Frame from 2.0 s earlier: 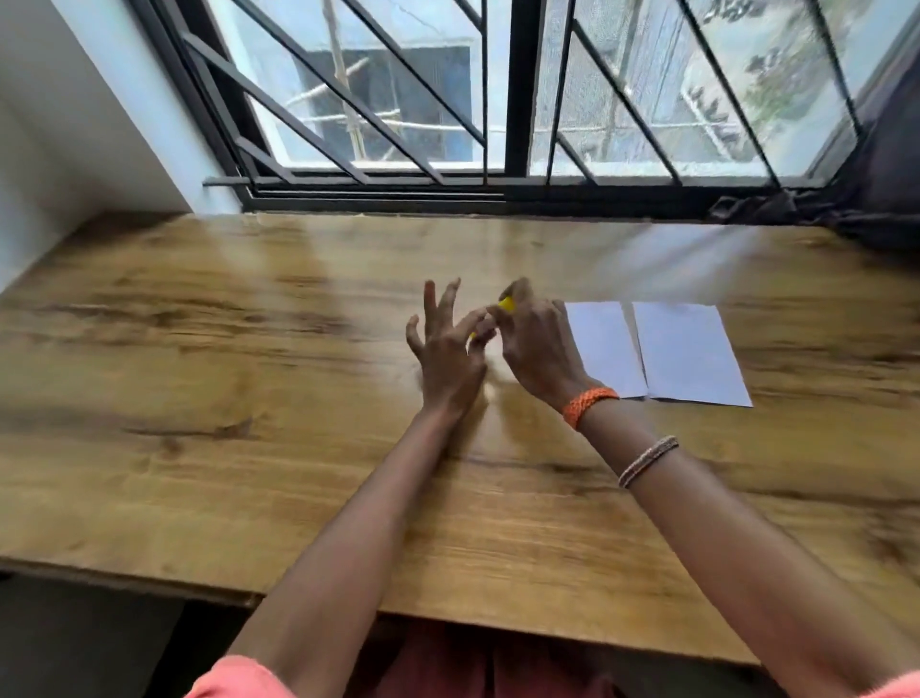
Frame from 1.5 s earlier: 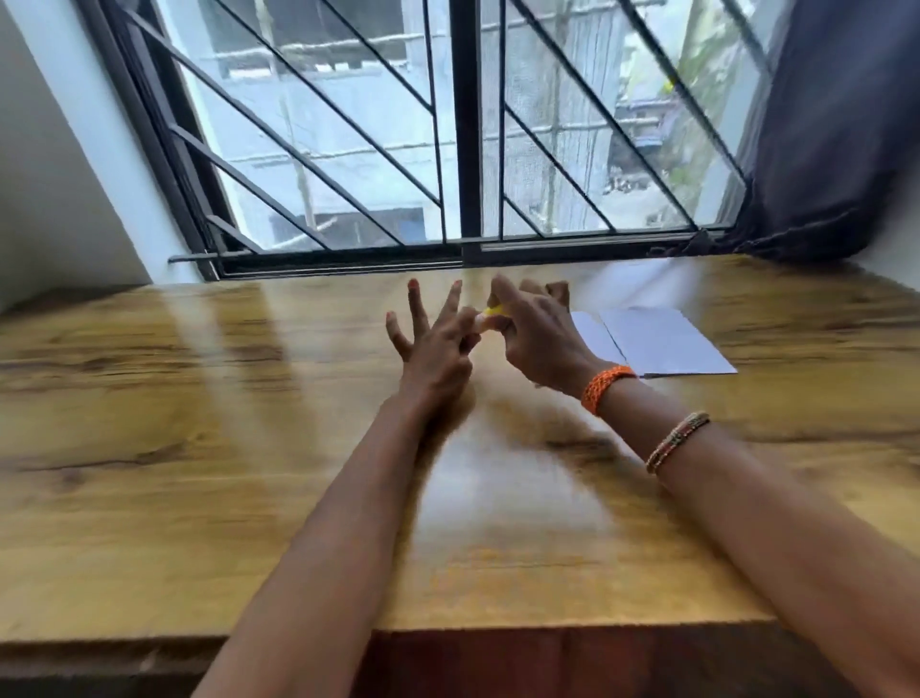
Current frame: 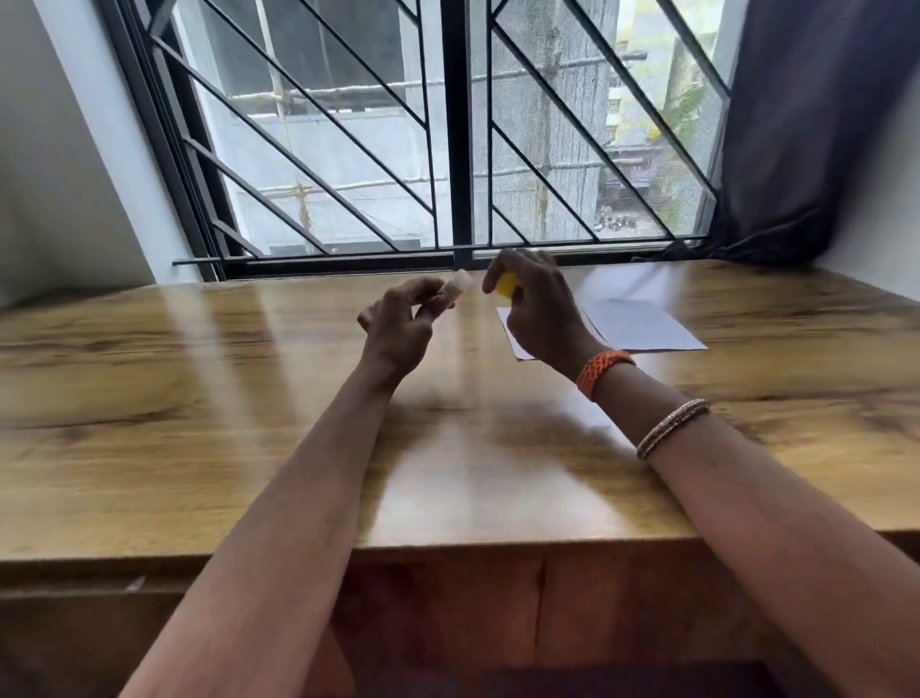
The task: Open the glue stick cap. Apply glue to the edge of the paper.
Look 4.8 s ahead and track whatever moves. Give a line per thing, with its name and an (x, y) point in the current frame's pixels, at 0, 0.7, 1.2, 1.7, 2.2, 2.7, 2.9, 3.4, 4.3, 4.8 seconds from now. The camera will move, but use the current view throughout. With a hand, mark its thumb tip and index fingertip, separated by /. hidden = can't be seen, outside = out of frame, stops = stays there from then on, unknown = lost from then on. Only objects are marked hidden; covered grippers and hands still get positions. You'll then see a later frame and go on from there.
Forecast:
white glue stick with yellow base: (443, 296) (403, 288) (376, 291) (409, 259) (414, 251) (432, 254) (434, 257) (443, 247) (448, 261) (442, 256)
yellow glue stick cap: (506, 285) (446, 308) (412, 347) (408, 350) (408, 350) hidden hidden hidden hidden hidden
left hand: (448, 291)/(455, 289) (414, 286)/(411, 287) (384, 288)/(372, 286) (415, 246)/(418, 248) (417, 247)/(421, 253) (441, 246)/(422, 253) (444, 244)/(443, 251) (450, 235)/(454, 242) (462, 255)/(457, 255) (453, 247)/(441, 248)
right hand: (526, 297)/(487, 287) (426, 313)/(435, 312) (400, 355)/(397, 334) (409, 291)/(418, 247) (413, 264)/(436, 267) (466, 260)/(443, 245) (456, 271)/(448, 258) (468, 252)/(465, 245) (472, 279)/(473, 265) (459, 282)/(466, 250)

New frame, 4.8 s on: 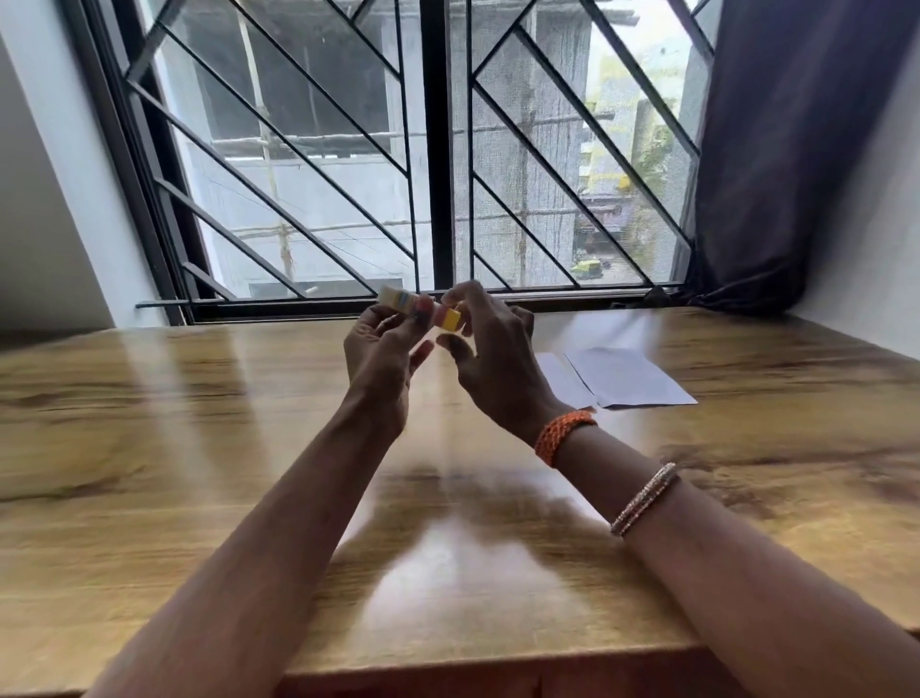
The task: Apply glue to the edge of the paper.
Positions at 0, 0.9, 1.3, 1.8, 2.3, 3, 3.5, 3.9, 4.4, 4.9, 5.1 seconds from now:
white glue stick with yellow base: (421, 309) (418, 304) (428, 303) (423, 295) (416, 296) (411, 291) (412, 291) (416, 293) (414, 301) stops
left hand: (433, 300)/(420, 301) (427, 303)/(426, 292) (434, 299)/(437, 296) (426, 294)/(431, 290) (422, 295)/(412, 290) (417, 284)/(425, 273) (420, 282)/(438, 287) (417, 283)/(436, 292) (419, 284)/(430, 300) stops
right hand: (440, 336)/(447, 303) (443, 324)/(454, 304) (439, 305)/(461, 282) (446, 308)/(463, 312) (440, 311)/(446, 312) (432, 309)/(437, 332) (434, 298)/(456, 290) (439, 311)/(456, 308) (435, 325)/(448, 302) (436, 315)/(446, 316) (427, 329)/(440, 295)

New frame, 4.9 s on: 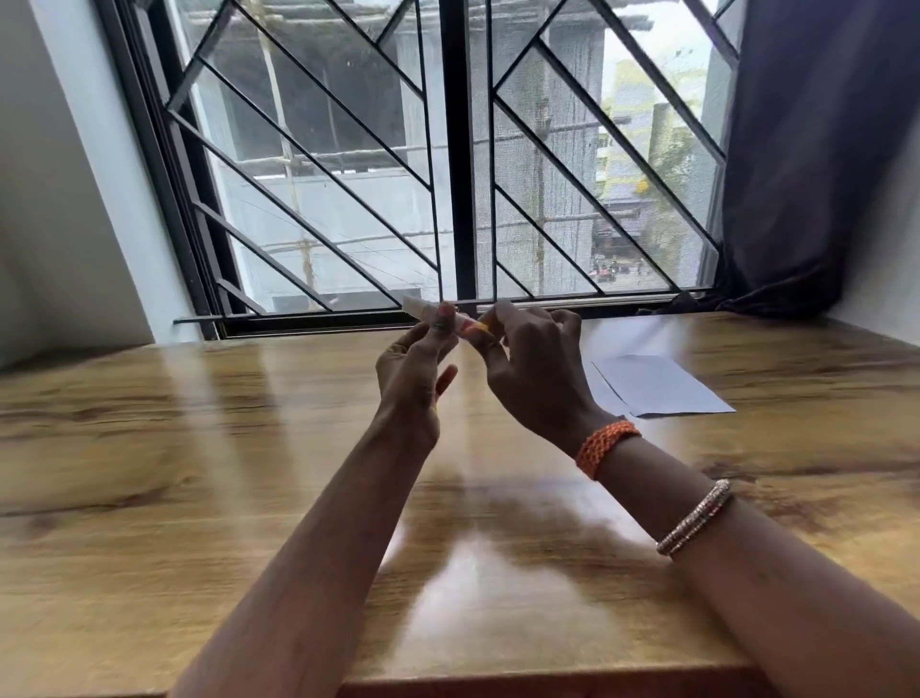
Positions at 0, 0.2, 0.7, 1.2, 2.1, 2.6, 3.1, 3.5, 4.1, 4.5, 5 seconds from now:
left hand: (455, 306)/(458, 317) (452, 303)/(461, 316) (451, 304)/(458, 319) (451, 303)/(455, 317) (444, 302)/(451, 322) (453, 305)/(460, 327) (453, 309)/(457, 323) (457, 305)/(467, 320) (457, 306)/(464, 319) (458, 303)/(474, 311) (468, 300)/(487, 311)
right hand: (468, 326)/(477, 327) (460, 340)/(473, 307) (469, 344)/(468, 333) (475, 349)/(467, 324) (448, 342)/(469, 319) (459, 343)/(489, 346) (486, 347)/(494, 334) (481, 327)/(494, 329) (470, 336)/(483, 332) (462, 322)/(467, 334) (460, 324)/(457, 289)

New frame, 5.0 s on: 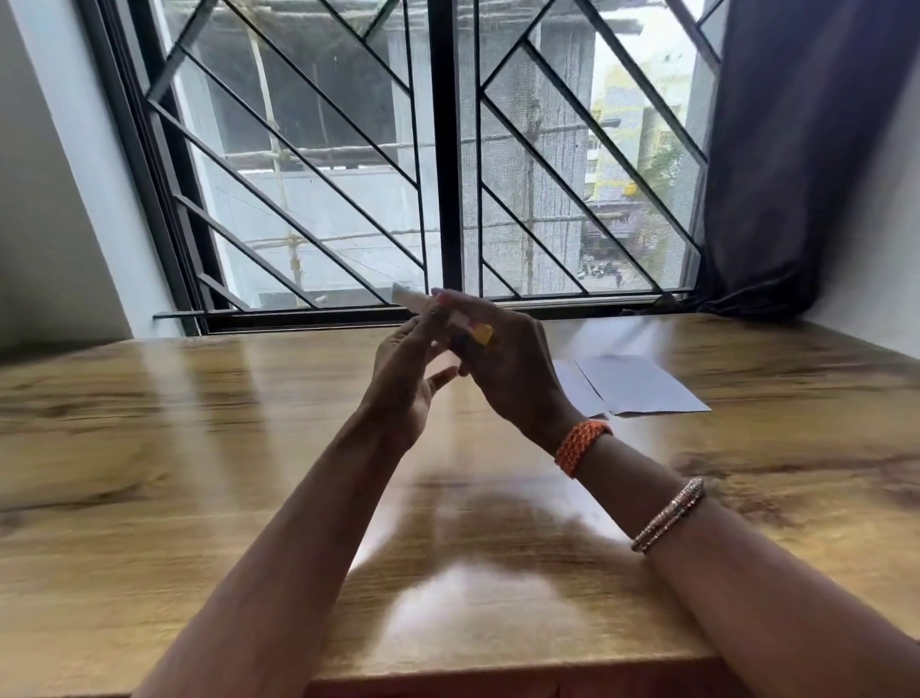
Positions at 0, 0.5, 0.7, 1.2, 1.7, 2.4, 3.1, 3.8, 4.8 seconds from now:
white glue stick with yellow base: (444, 314) (583, 318) (595, 317) (636, 317) (584, 318) (575, 337) (557, 348) (526, 366) (498, 380)
white sheet of paper: (574, 387) (574, 387) (572, 374) (546, 384) (551, 400) (535, 403) (529, 437) (545, 447) (547, 450)
left hand: (448, 298)/(468, 309) (510, 369)/(520, 363) (547, 366)/(528, 364) (561, 389)/(523, 375) (536, 422)/(536, 396) (520, 409)/(483, 393) (504, 428)/(501, 397) (499, 465)/(502, 438) (496, 469)/(499, 445)
right hand: (441, 322)/(439, 286) (557, 300)/(570, 317) (580, 296)/(591, 320) (613, 307)/(625, 317) (568, 315)/(574, 319) (560, 335)/(566, 335) (546, 344)/(554, 347) (513, 368)/(516, 366) (491, 389)/(493, 375)

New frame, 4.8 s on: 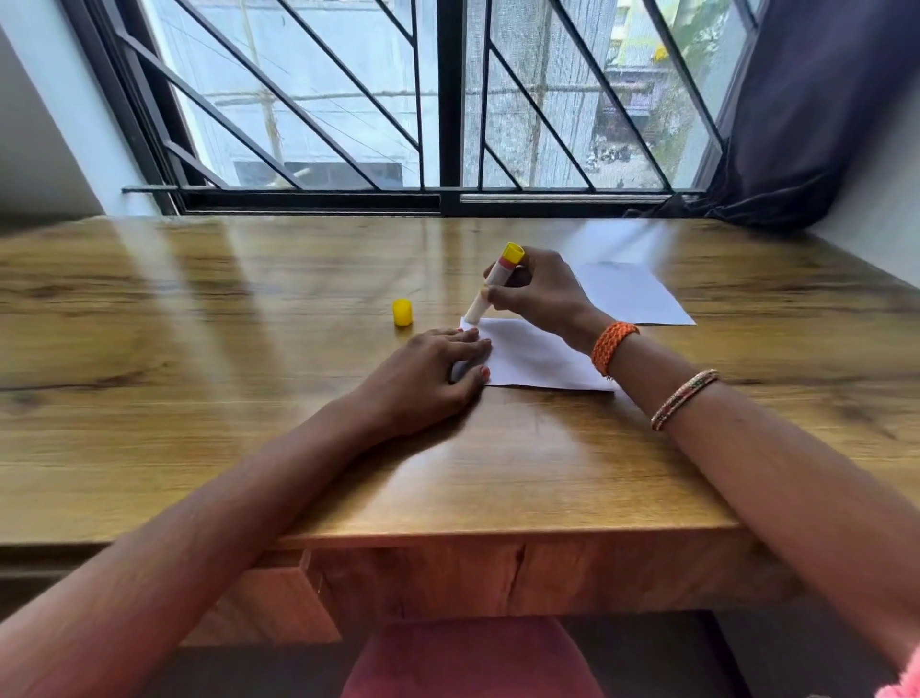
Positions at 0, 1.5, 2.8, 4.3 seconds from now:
white glue stick with yellow base: (493, 285) (563, 288) (628, 297) (635, 326)
left hand: (485, 371)/(489, 349) (482, 369)/(487, 339) (562, 369)/(564, 335) (582, 376)/(575, 336)
right hand: (485, 294)/(488, 280) (552, 297)/(555, 283) (611, 302)/(620, 294) (620, 323)/(625, 319)

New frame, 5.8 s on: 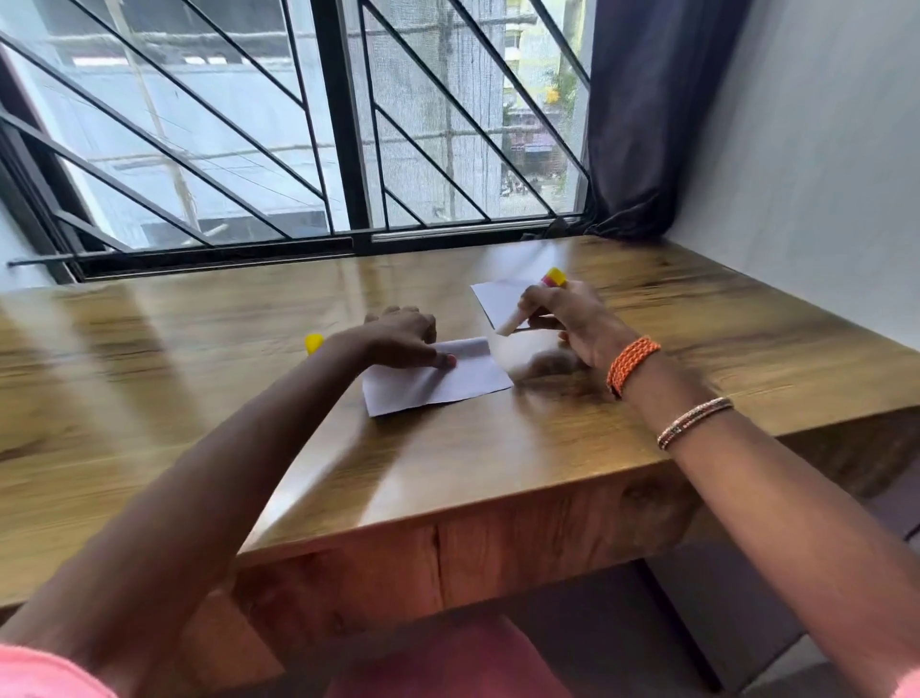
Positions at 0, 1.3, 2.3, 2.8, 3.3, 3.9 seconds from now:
white glue stick with yellow base: (532, 302) (448, 309) (458, 322) (468, 339) (475, 355) (490, 362)
white sheet of paper: (434, 374) (409, 389) stops
left hand: (454, 359)/(430, 346) (406, 384)/(410, 351) stops
right hand: (518, 299)/(529, 299) (434, 316)/(438, 310) (447, 324)/(453, 321) (453, 343)/(458, 340) (460, 358)/(465, 357) (480, 361)/(478, 366)

